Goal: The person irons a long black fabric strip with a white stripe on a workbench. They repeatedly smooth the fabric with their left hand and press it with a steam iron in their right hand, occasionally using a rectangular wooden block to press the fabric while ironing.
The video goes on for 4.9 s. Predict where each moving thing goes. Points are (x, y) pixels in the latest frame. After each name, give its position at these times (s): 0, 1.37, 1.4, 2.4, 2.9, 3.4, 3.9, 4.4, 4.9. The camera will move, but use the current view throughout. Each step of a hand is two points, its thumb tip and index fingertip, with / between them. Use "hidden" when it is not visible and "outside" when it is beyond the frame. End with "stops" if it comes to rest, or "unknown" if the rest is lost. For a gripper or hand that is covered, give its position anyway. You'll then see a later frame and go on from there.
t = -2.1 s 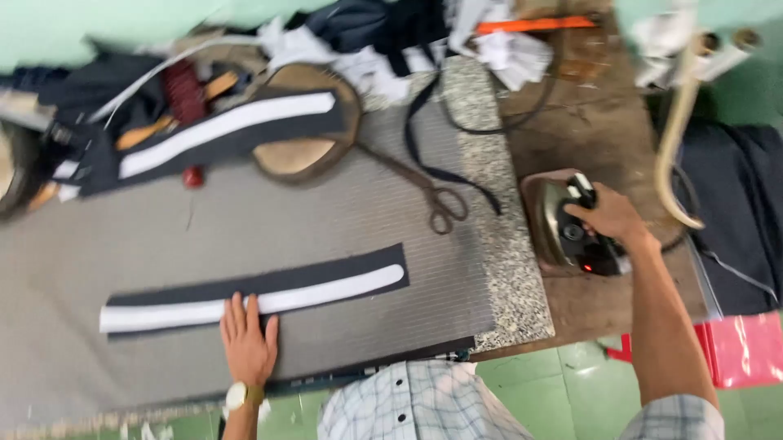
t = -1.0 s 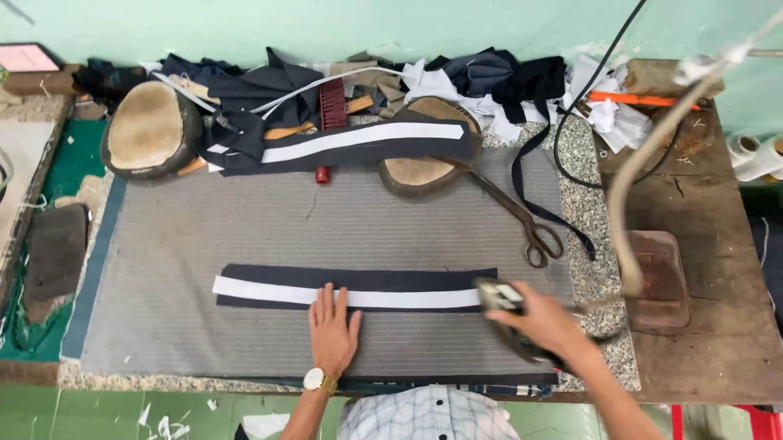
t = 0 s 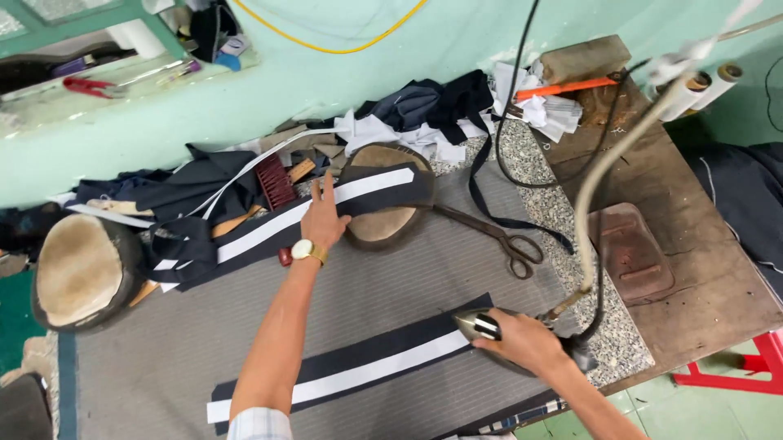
steam iron: (511, 339) (513, 336) (513, 336) (516, 327) (513, 333) (515, 337) (517, 336) (515, 334) (484, 337)
dark rectangular wooden block: hidden (309, 301) (294, 307) (202, 370) stops
black fabric strip with pointed white stripe: (303, 215) (278, 208) (278, 208) (288, 221) (264, 228) (264, 247) (285, 238) (330, 222) (330, 222)
left hand: (350, 217)/(329, 173) (318, 325)/(292, 294) (302, 332)/(274, 302) (322, 172)/(326, 168) (300, 194)/(313, 190) (330, 223)/(331, 216) (351, 209)/(346, 197) (394, 257)/(387, 244) (330, 388)/(313, 370)
right hand: (475, 344)/(488, 323) (485, 345)/(493, 320) (484, 346)/(492, 320) (491, 341)/(501, 324) (488, 343)/(498, 321) (487, 346)/(494, 321) (493, 348)/(494, 323) (488, 345)/(493, 323) (450, 367)/(454, 341)

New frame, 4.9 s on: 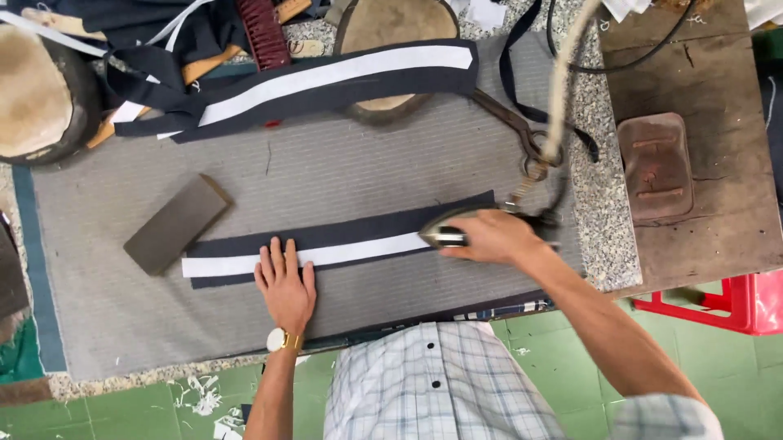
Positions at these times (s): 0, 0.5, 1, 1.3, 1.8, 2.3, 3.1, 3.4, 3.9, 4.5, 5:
steam iron: (481, 230) (390, 243) (490, 224) (486, 221) (444, 230) (365, 248) (528, 216) (500, 223) (341, 253) (251, 262) (273, 259)
dark rectangular wooden block: (177, 224) (177, 224) (177, 224) (177, 224) (177, 224) (177, 224) (177, 224) (177, 224) (177, 224) (172, 219) (96, 271)
left hand: (309, 262)/(292, 243) (288, 262)/(263, 245) (286, 262)/(264, 246) (285, 263)/(263, 246) (282, 263)/(259, 247) (269, 267)/(244, 251) (268, 267)/(244, 253) (267, 267)/(241, 254) (245, 278)/(231, 257) (177, 257)/(148, 224) (188, 315)/(169, 309)
right hand: (437, 255)/(446, 231) (342, 283)/(362, 264) (444, 249)/(462, 236) (440, 246)/(452, 226) (406, 266)/(422, 245) (314, 301)/(331, 262) (499, 243)/(514, 232) (479, 252)/(497, 239) (299, 284)/(317, 267) (198, 303)/(232, 278) (216, 290)/(245, 280)

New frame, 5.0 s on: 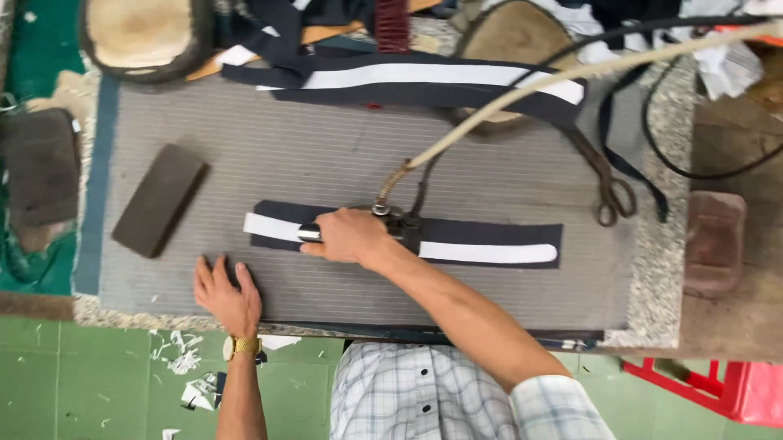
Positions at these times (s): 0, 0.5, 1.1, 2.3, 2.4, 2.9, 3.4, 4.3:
steam iron: (361, 231) (527, 251) (600, 258) (307, 221) (293, 216) (291, 219) (492, 249) (541, 248)
right hand: (302, 247)/(326, 245) (505, 274)/(505, 259) (579, 275)/(585, 266) (214, 251)/(244, 235) (198, 246)/(230, 229) (220, 235)/(250, 228) (459, 272)/(452, 254) (508, 279)/(531, 271)

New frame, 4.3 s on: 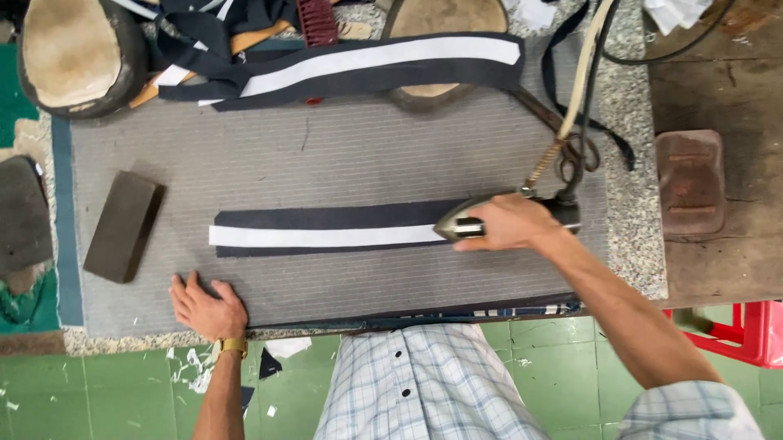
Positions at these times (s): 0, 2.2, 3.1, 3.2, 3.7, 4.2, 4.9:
steam iron: (504, 220) (378, 221) (367, 227) (378, 232) (517, 221) (556, 212) (471, 225)

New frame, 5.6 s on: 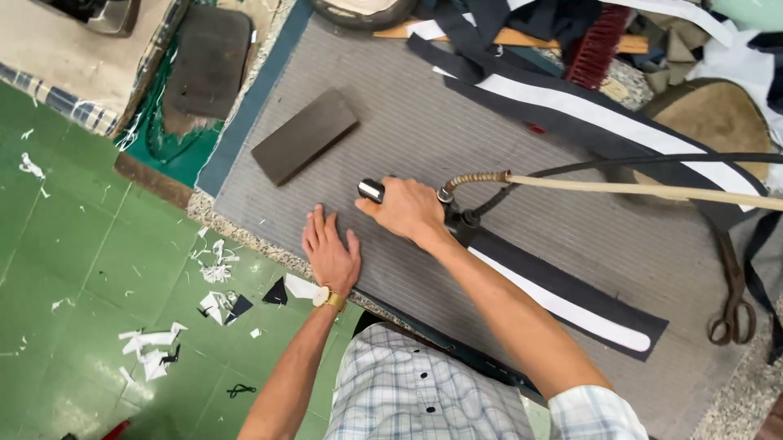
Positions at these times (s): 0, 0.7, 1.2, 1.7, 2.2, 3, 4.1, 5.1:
steam iron: (418, 207) (402, 203) (420, 217) (564, 310) (684, 367) (512, 282) (692, 365) (686, 365)
left hand: (351, 232)/(335, 213) (276, 223)/(252, 213) (268, 230)/(250, 219) (318, 237)/(292, 230) (460, 194)/(453, 174) (521, 204)/(457, 184) (535, 213)/(478, 184) (531, 192)/(473, 186)
right hand: (363, 200)/(385, 203) (344, 196)/(369, 192) (376, 222)/(396, 228) (549, 321)/(560, 330) (687, 375)/(697, 383) (499, 307)/(516, 310) (709, 379)/(707, 377) (706, 385)/(703, 369)

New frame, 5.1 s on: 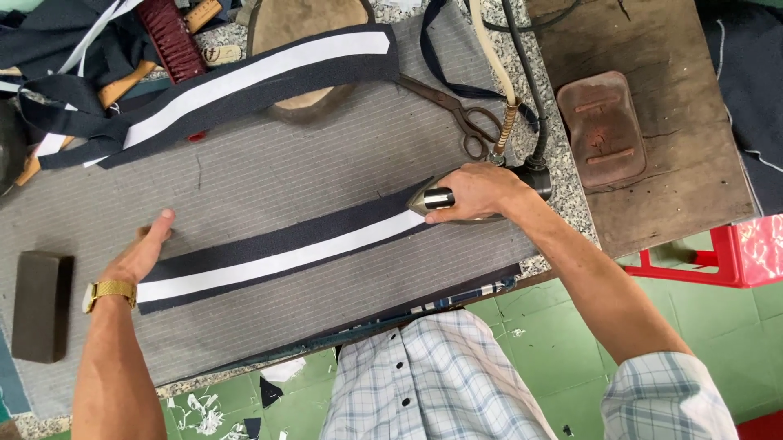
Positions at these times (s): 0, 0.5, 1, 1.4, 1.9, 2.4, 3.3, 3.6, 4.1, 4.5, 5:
steam iron: (477, 196) (476, 196) (459, 197) (394, 214) (288, 254) (277, 258) (448, 198) (445, 199) (347, 229) (244, 269) (261, 274)
left hand: (169, 210)/(173, 230) (172, 213)/(150, 229) (183, 218)/(160, 241) (201, 219)/(171, 241) (200, 223)/(172, 236) (221, 241)/(174, 229) (196, 246)/(178, 241) (186, 244)/(174, 238) (179, 241)/(177, 234) (168, 226)/(163, 236) (200, 233)/(175, 235)
right hand: (428, 222)/(440, 205) (426, 221)/(443, 207) (410, 229)/(443, 217) (342, 252)/(376, 236) (224, 305)/(261, 277) (228, 312)/(244, 272) (406, 226)/(425, 212) (406, 225)/(429, 211) (300, 269)/(325, 257) (194, 322)/(221, 299) (211, 319)/(240, 296)

